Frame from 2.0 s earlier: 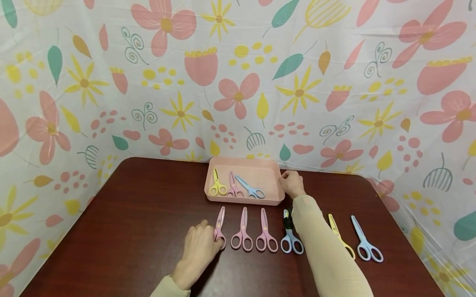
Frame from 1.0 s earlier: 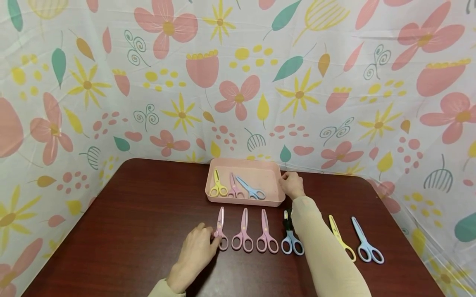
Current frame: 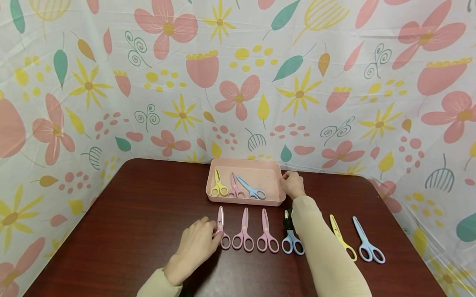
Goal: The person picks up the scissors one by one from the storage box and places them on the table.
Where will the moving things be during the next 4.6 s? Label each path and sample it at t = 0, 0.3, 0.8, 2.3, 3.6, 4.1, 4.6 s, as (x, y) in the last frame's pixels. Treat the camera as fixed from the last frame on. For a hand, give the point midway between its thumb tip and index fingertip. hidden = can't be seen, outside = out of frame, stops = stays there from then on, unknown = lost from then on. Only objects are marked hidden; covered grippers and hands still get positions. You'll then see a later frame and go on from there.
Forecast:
yellow scissors: (219, 185) (219, 185) (219, 185) (220, 174) (227, 173) (217, 177) (217, 187)
left hand: (226, 234) (229, 218) (229, 195) (231, 186) (233, 181) (221, 189) (220, 201)

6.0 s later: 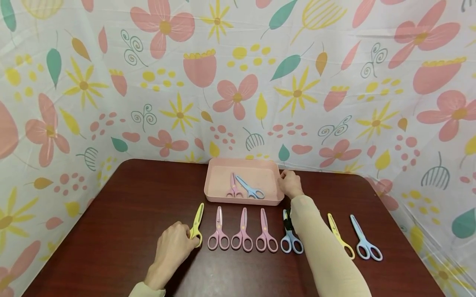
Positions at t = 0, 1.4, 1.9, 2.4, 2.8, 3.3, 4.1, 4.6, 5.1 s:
left hand: (200, 242) (197, 240) (199, 240) (199, 236) (202, 229) (213, 218) (232, 195) (243, 192) (242, 192)

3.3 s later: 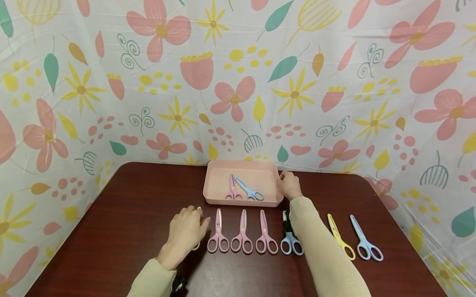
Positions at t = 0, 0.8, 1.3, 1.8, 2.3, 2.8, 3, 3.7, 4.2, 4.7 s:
pink scissors: (233, 189) (233, 189) (233, 189) (233, 185) (235, 186) (232, 184) (232, 183) (233, 179) (230, 178) (224, 179)
left hand: (212, 220) (231, 197) (242, 193) (241, 193) (237, 193) (235, 194) (234, 194) (236, 189) (232, 191) (227, 192)

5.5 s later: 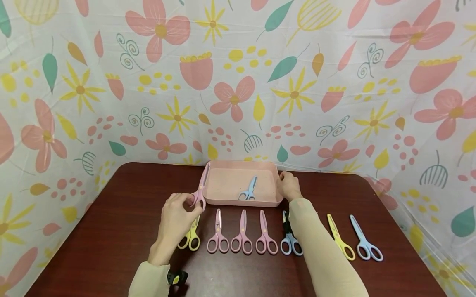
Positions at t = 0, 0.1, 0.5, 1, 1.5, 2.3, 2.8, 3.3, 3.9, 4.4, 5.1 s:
pink scissors: (200, 189) (196, 192) (177, 199) (167, 211) (165, 223) (165, 227) stops
left hand: (205, 204) (201, 207) (184, 214) (173, 226) (171, 237) (169, 241) (170, 240) (170, 239) (170, 239) (172, 234) (205, 209)

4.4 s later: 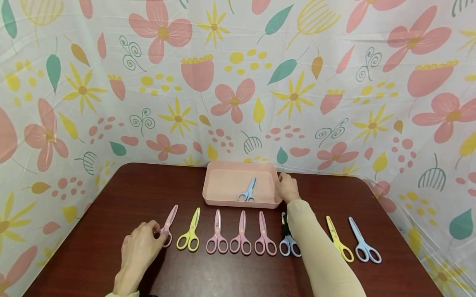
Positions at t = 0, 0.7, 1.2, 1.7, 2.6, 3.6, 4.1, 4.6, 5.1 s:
light blue scissors: (248, 191) (248, 191) (248, 191) (248, 191) (252, 188) (251, 190) (252, 182) (254, 179) (248, 179)
left hand: (172, 234) (205, 209) (232, 197) (250, 195) (257, 199) (251, 198) (252, 193) (252, 190) (247, 191)

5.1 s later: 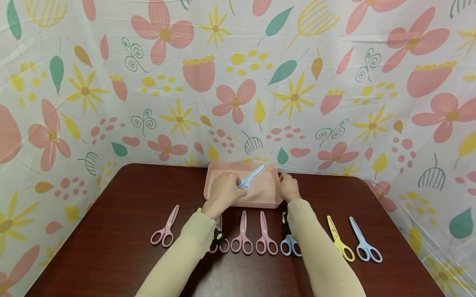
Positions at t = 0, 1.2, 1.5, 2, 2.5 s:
light blue scissors: (249, 179) (188, 190) (171, 199) (147, 214) (146, 219)
left hand: (248, 191) (189, 205) (173, 212) (150, 228) (149, 233)

